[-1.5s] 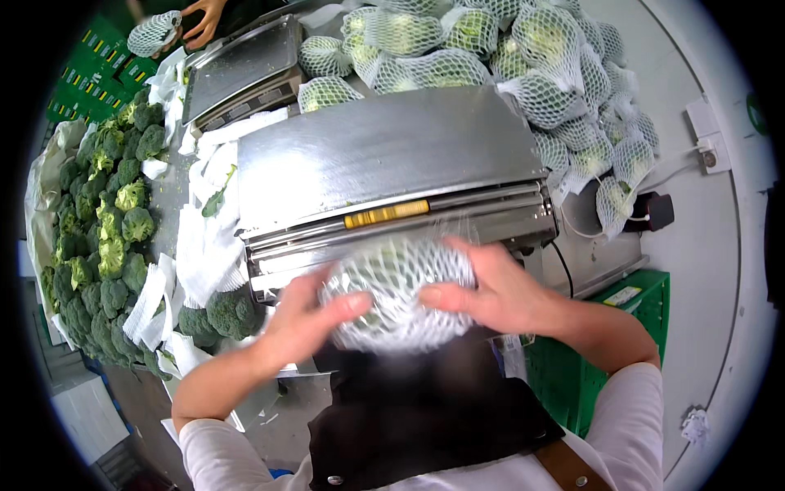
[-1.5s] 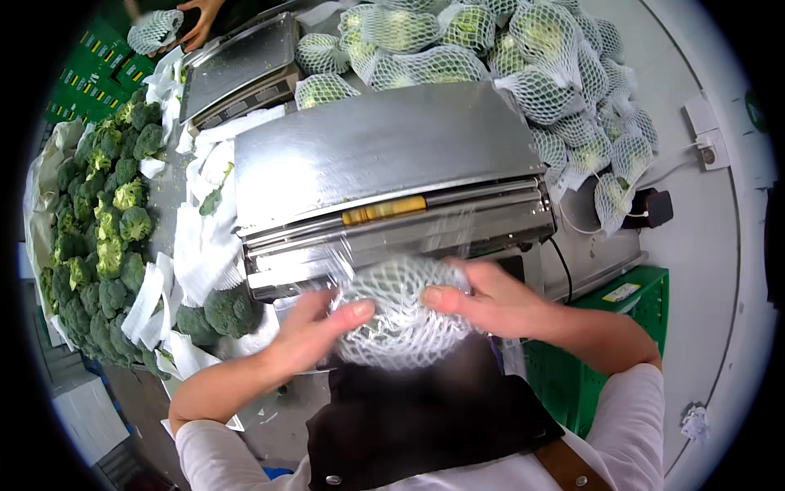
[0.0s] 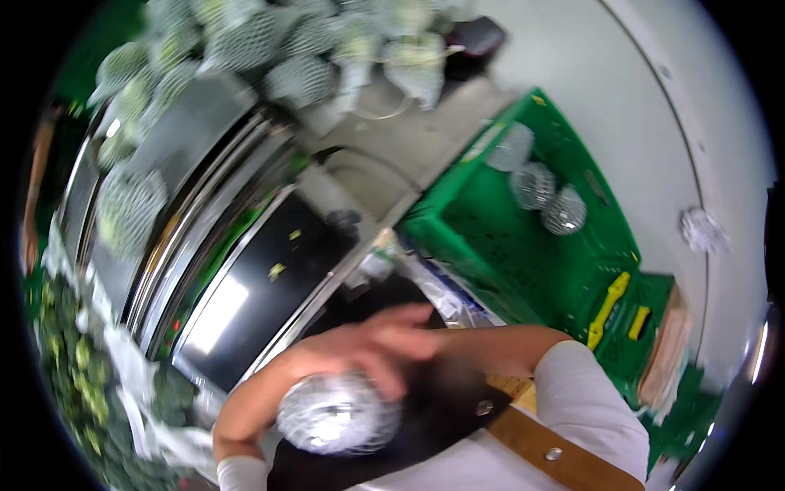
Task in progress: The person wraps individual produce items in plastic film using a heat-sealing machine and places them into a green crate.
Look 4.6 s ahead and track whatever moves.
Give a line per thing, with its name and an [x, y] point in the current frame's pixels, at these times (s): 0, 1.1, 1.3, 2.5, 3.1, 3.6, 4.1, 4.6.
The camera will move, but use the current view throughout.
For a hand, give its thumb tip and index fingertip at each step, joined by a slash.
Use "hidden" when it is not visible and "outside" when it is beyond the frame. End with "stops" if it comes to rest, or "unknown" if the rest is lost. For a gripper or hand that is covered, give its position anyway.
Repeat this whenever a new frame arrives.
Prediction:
broccoli in white foam net: [337, 412] [577, 246] stops
broccoli in white foam net: [130, 211] [130, 211] [130, 211] [222, 322] [292, 350] [319, 393] [315, 414] [592, 246]
left hand: [346, 353]/[402, 370] [291, 289]/[292, 281] [157, 337]/[144, 319] [210, 350]/[217, 335] [249, 385]/[265, 401] [277, 351]/[278, 353] [294, 351]/[341, 396] [451, 249]/[450, 227]
right hand: [341, 341]/[325, 337] [596, 249]/[607, 256] [521, 166]/[524, 152] [225, 305]/[255, 295] [343, 268]/[363, 281] [296, 363]/[295, 365] [347, 358]/[329, 349] [579, 266]/[612, 247]

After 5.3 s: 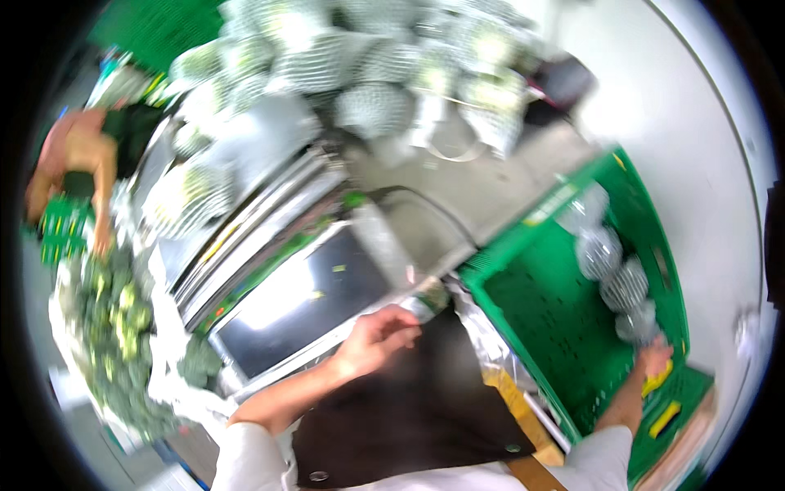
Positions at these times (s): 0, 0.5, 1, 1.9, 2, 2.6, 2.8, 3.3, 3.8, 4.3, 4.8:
broccoli in white foam net: [188, 199] [188, 199] [188, 199] [289, 341] [333, 371] [342, 426] [342, 451] [422, 339] [564, 243] [560, 244] [556, 245]
left hand: [405, 333]/[410, 324] [185, 312]/[186, 291] [148, 265]/[128, 230] [229, 360]/[241, 379] [266, 379]/[274, 393] [257, 341]/[276, 360] [329, 414]/[328, 395] [339, 315]/[406, 281] [306, 338]/[305, 321] [187, 312]/[189, 295] [190, 264]/[163, 233]
right hand: [656, 337]/[667, 346] [335, 202]/[294, 204] [196, 202]/[173, 152] [339, 308]/[358, 327] [382, 315]/[403, 332] [318, 389]/[326, 386] [335, 410]/[330, 403] [443, 388]/[472, 272] [551, 247]/[588, 229] [298, 206]/[265, 216] [202, 230]/[175, 189]

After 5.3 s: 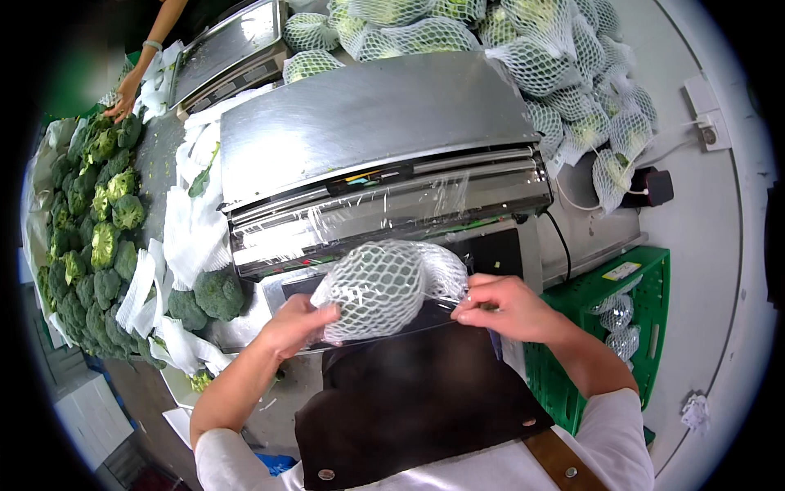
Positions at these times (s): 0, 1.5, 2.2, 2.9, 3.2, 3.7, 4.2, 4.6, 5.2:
broccoli in white foam net: [383, 288] [448, 407] [562, 302] [595, 312] stops
broccoli in white foam net: hidden [321, 113] [321, 113] [321, 113] [321, 113] [379, 305] [391, 327] [408, 353] [496, 437]
left hand: [335, 301]/[341, 308] [532, 369]/[510, 404] [515, 328]/[519, 296] [245, 255]/[254, 243] [212, 181]/[194, 122] [339, 326]/[346, 312] [293, 320]/[303, 344] [394, 352]/[399, 344] [561, 426]/[542, 402]
right hand: [461, 326]/[458, 316] [475, 381]/[460, 367] [551, 314]/[577, 289] [479, 204]/[460, 202] [399, 117]/[400, 36] [402, 293]/[416, 295] [479, 292]/[483, 311] [417, 344]/[409, 334] [462, 399]/[452, 394]

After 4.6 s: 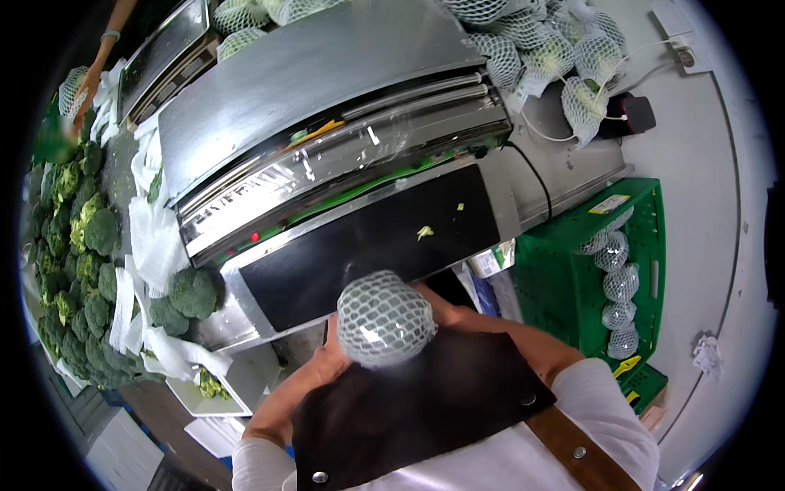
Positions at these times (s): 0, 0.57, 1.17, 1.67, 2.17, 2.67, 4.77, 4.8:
broccoli in white foam net: [385, 319] [495, 408] [623, 275] [593, 267] hidden hidden [597, 275] [597, 275]
broccoli in white foam net: [74, 93] [74, 93] [74, 93] [74, 93] [74, 93] [74, 93] [453, 398] [485, 393]
left hand: [370, 320]/[374, 312] [557, 389]/[531, 362] [555, 258]/[553, 242] [481, 285]/[485, 274] [187, 233]/[191, 201] [156, 159]/[122, 120] [516, 349]/[518, 381] [508, 332]/[510, 375]
right hand: [393, 308]/[384, 299] [440, 366]/[428, 361] [604, 323]/[629, 266] [575, 275]/[608, 275] [450, 135]/[416, 117] [253, 107]/[230, 28] [488, 332]/[480, 307] [493, 327]/[483, 301]

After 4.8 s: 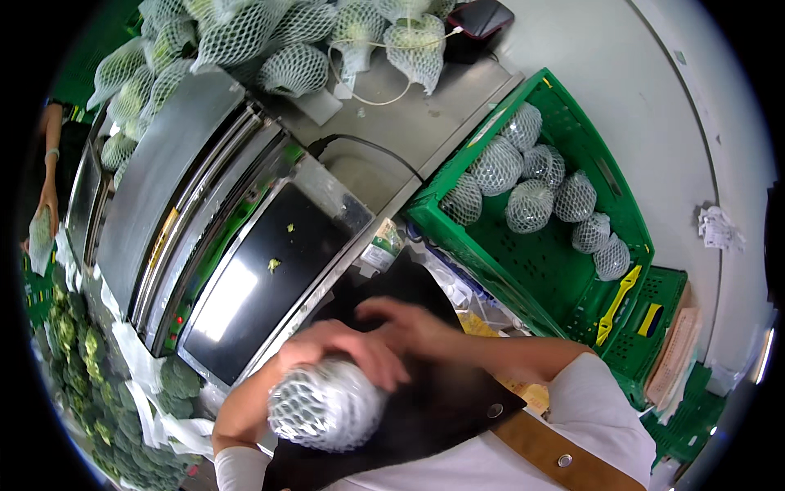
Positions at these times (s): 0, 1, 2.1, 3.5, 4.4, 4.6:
broccoli in white foam net: [325, 404] [487, 228] stops
broccoli in white foam net: [41, 239] [41, 239] [120, 326] [266, 352] [312, 423] [317, 466]
left hand: [310, 340]/[372, 378] [204, 320]/[196, 305] [142, 306]/[159, 303] [224, 388]/[244, 403] [196, 365]/[244, 365] [395, 462]/[364, 396]
right hand: [381, 325]/[365, 301] [497, 210]/[505, 190] [184, 331]/[169, 270] [333, 284]/[346, 306] [298, 382]/[308, 384] [313, 395]/[305, 385]

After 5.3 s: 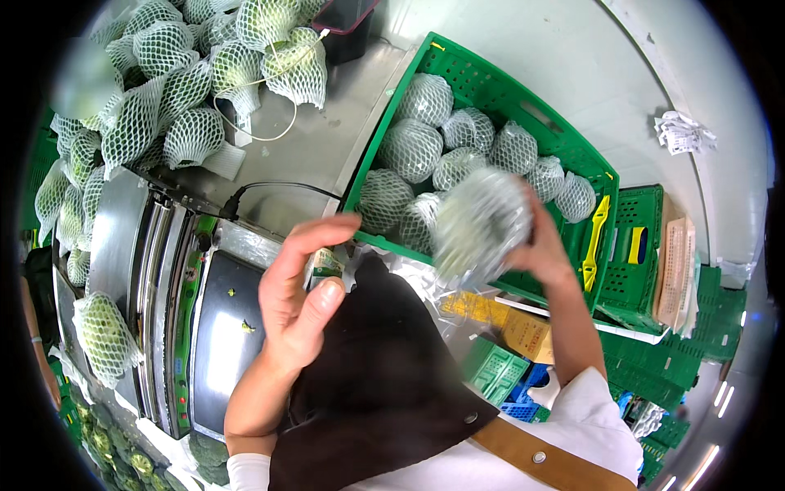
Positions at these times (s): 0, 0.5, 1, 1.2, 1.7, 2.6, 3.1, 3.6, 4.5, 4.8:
broccoli in white foam net: [481, 228] [514, 186] hidden hidden hidden [501, 197] [501, 197] [501, 197] [501, 197] hidden
broccoli in white foam net: [107, 338] [107, 338] [107, 338] [107, 338] [115, 348] [304, 380] [314, 433] [283, 432] [484, 233] hidden
left hand: [330, 282]/[344, 235] [292, 327]/[290, 311] [154, 412]/[142, 393] [169, 427]/[165, 419] [135, 381]/[115, 355] [274, 421]/[286, 425] [228, 415]/[240, 413] [237, 363]/[294, 403] [269, 356]/[268, 342] [163, 426]/[145, 410]
right hand: [500, 260]/[504, 187] [505, 206]/[529, 171] [169, 256]/[143, 281] [169, 293]/[162, 296] [125, 355]/[99, 319] [309, 319]/[323, 320] [272, 401]/[294, 409] [323, 358]/[310, 339] [501, 249]/[500, 216] [213, 219]/[184, 226]

